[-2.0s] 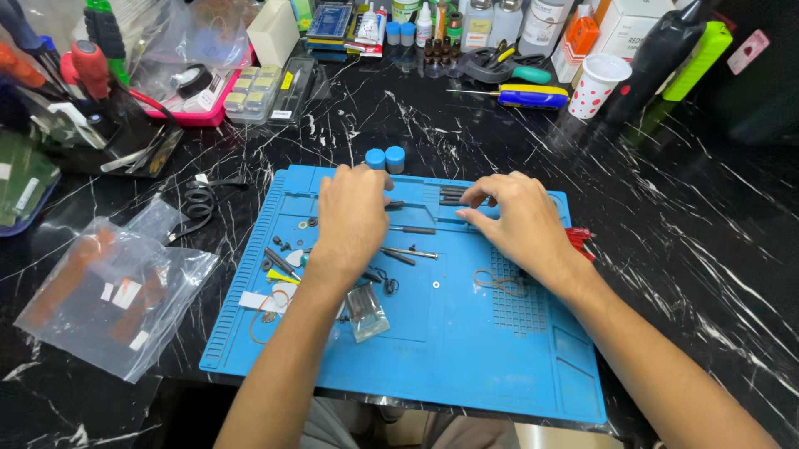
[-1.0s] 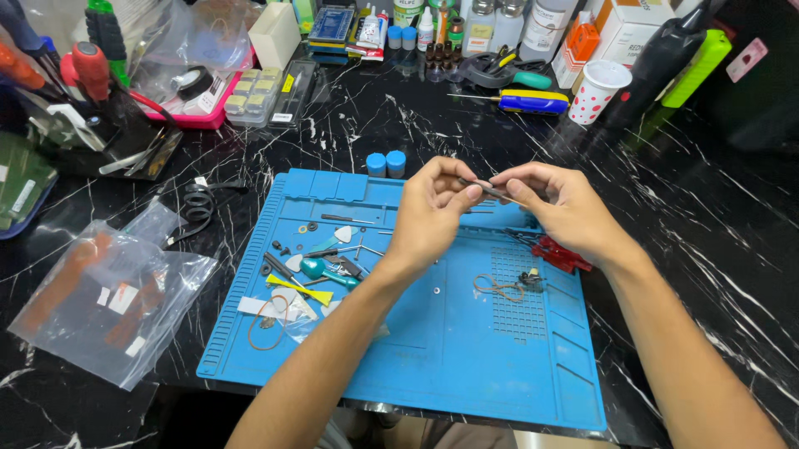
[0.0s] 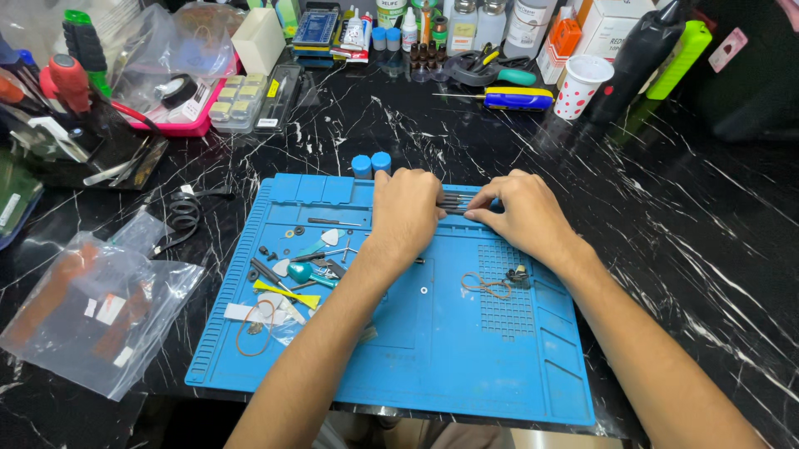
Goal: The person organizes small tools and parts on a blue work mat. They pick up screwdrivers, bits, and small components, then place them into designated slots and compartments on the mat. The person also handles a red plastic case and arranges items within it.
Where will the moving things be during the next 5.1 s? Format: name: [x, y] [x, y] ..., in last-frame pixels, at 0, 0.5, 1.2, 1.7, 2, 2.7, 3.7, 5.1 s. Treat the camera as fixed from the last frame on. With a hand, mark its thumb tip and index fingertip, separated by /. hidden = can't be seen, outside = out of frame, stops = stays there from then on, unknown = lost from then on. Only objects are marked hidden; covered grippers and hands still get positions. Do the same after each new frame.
black precision screwdriver: [403, 237] [403, 237] [406, 239] [408, 240] [418, 239] [456, 207] hidden hidden
black precision screwdriver: [332, 221] [332, 221] [332, 221] [332, 221] [332, 221] [332, 221] [324, 235] [446, 216]
left hand: [437, 211]/[438, 201] [416, 204]/[420, 195] [426, 205]/[429, 200] [402, 237]/[399, 235] [410, 234]/[404, 229] [447, 205]/[445, 201] [332, 225]/[339, 220] [441, 209]/[445, 206]
right hand: [471, 213]/[469, 208] [467, 209]/[465, 203] [458, 211]/[454, 205] [447, 212]/[449, 210] [469, 196]/[473, 206] [473, 201]/[468, 196] [396, 226]/[395, 218] [472, 218]/[467, 213]

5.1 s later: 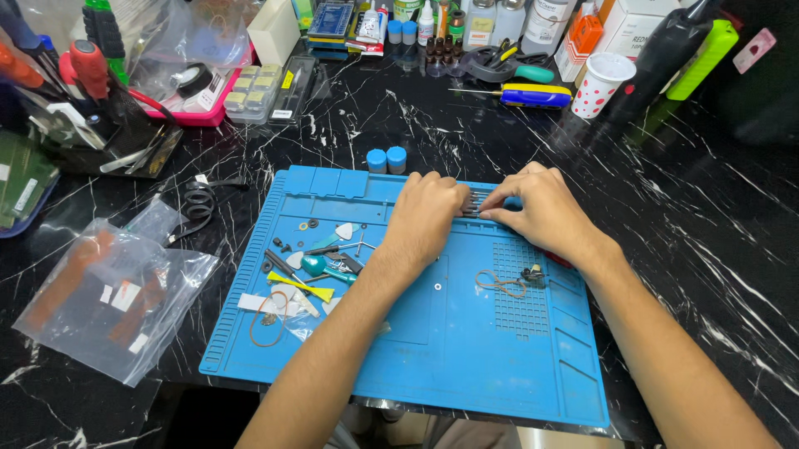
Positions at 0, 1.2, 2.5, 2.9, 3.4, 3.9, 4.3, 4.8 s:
black precision screwdriver: hidden [343, 254] [492, 204] [473, 215] [474, 215] hidden hidden hidden
left hand: [456, 205]/[461, 202] [330, 252]/[336, 251] [493, 209]/[500, 187] [454, 214]/[460, 217] [457, 218]/[455, 221] [463, 226]/[472, 201] [466, 239]/[468, 205] [467, 239]/[466, 205]
right hand: [488, 215]/[484, 209] [419, 186]/[420, 190] [500, 210]/[495, 207] [486, 217]/[480, 215] [485, 226]/[483, 221] [500, 229]/[473, 224] [507, 218]/[469, 207] [499, 218]/[469, 209]

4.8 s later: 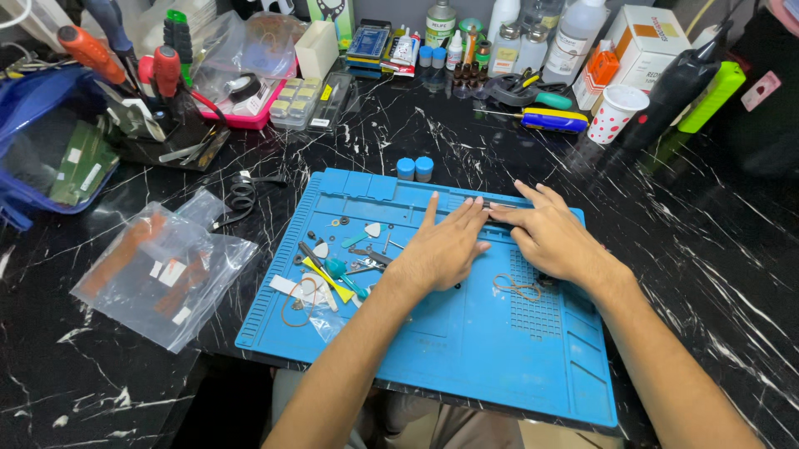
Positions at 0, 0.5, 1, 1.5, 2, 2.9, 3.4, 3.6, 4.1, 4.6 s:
long black screwdriver: [315, 259] [314, 263] [313, 267] [435, 219] [495, 192] [452, 235] [447, 221] stops
black precision screwdriver: hidden [414, 255] [403, 252] [508, 185] hidden hidden [517, 237] [498, 252] stops
small red-handled screwdriver: hidden hidden hidden hidden hidden hidden hidden hidden [577, 242] [586, 228]
teal plastic opening tool: [340, 272] [337, 275] [353, 256] stops
left hand: [488, 243]/[487, 213] [305, 274]/[329, 240] [287, 269]/[302, 247] [402, 218]/[424, 216] [450, 192]/[476, 192] [429, 236]/[439, 223] [491, 232]/[494, 233] [475, 249]/[480, 246] [501, 231]/[539, 217] [497, 188]/[515, 179]
right hand: [519, 226]/[490, 217] [429, 247]/[423, 246] [414, 259]/[421, 252] [517, 191]/[525, 199] [556, 198]/[560, 200] [495, 230]/[493, 225] [549, 249]/[547, 224] [576, 252]/[572, 244] [592, 267]/[588, 256] [602, 235]/[596, 219]

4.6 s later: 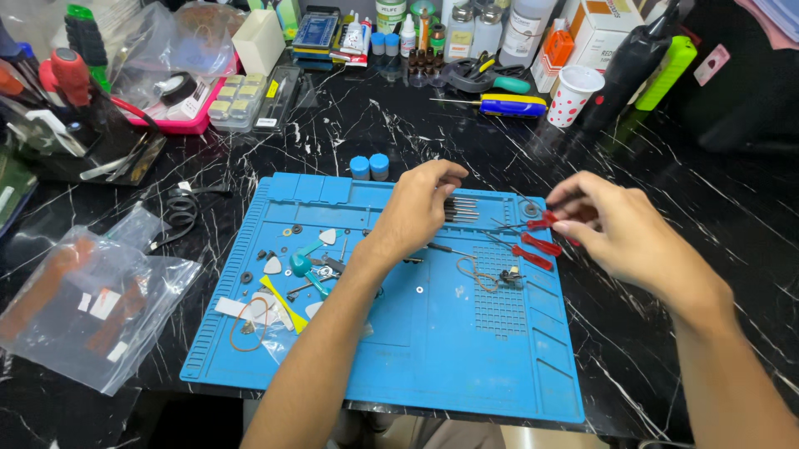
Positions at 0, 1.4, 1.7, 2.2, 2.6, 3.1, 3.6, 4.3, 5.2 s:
small red-handled screwdriver: [534, 224] [481, 220] stops
small red-handled screwdriver: hidden hidden hidden [534, 227] [539, 225] [483, 205] [474, 216] [482, 217] [485, 217]
small red-handled screwdriver: [536, 243] [536, 243] [536, 243] [536, 243] [536, 243] hidden hidden hidden [539, 221]
left hand: [447, 185]/[465, 173] [448, 215]/[455, 214] [450, 216]/[457, 213] [467, 224]/[468, 216] [481, 237]/[488, 228] [432, 191]/[453, 177] [444, 214]/[455, 213] [463, 220]/[466, 216] [456, 210]/[477, 199]
right hand: [554, 228]/[548, 211] [500, 222]/[493, 209] [498, 223]/[492, 212] [537, 229]/[532, 221] [552, 255]/[548, 243] [502, 209]/[497, 200] [486, 214]/[480, 209] [498, 210]/[490, 211] [544, 228]/[536, 219]

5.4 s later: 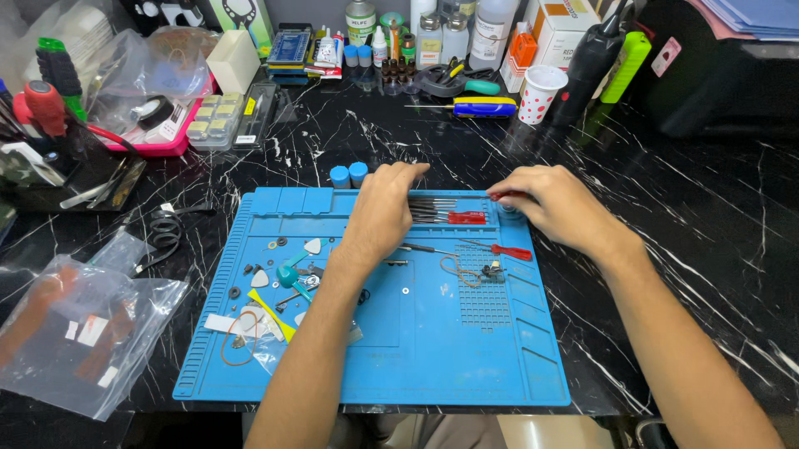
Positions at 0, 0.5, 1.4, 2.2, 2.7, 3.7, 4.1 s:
small red-handled screwdriver: [498, 196] [461, 211] stops
small red-handled screwdriver: [507, 251] [507, 251] [507, 251] [507, 251] [507, 251] [470, 194] [462, 194]
left hand: [402, 189]/[423, 167] [416, 208]/[427, 210] [403, 212]/[418, 207] [437, 220]/[438, 215] [444, 221]/[445, 214] [458, 209]/[465, 195] [439, 196]/[448, 191]
right hand: [499, 200]/[489, 196] [462, 205]/[454, 203] [464, 208]/[456, 204] [476, 206]/[463, 202] [479, 202]/[472, 198] [474, 194]/[468, 185] [474, 199]/[467, 185]

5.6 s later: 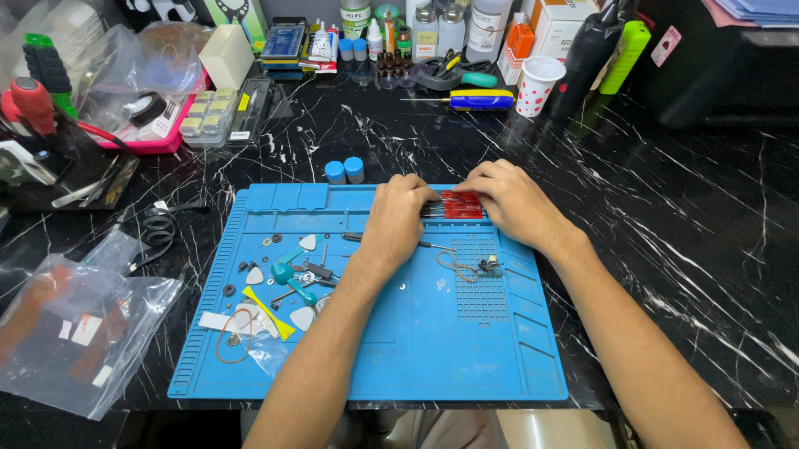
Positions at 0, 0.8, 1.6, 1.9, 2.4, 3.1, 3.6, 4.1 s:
black precision screwdriver: [432, 246] [432, 246] [427, 247] [432, 233] [425, 213] [429, 214] [418, 214] [425, 216]
left hand: [417, 204]/[435, 198] [405, 194]/[416, 189] [404, 247]/[411, 239] [403, 238]/[416, 230] [399, 215]/[409, 209] [399, 216]/[413, 206] [383, 209]/[398, 200] [403, 211]/[417, 208]
right hand: [478, 194]/[460, 191] [473, 196]/[455, 194] [465, 227]/[459, 225] [483, 210]/[477, 202] [463, 211]/[456, 201] [466, 217]/[447, 213] [466, 212]/[445, 209] [470, 204]/[449, 199]

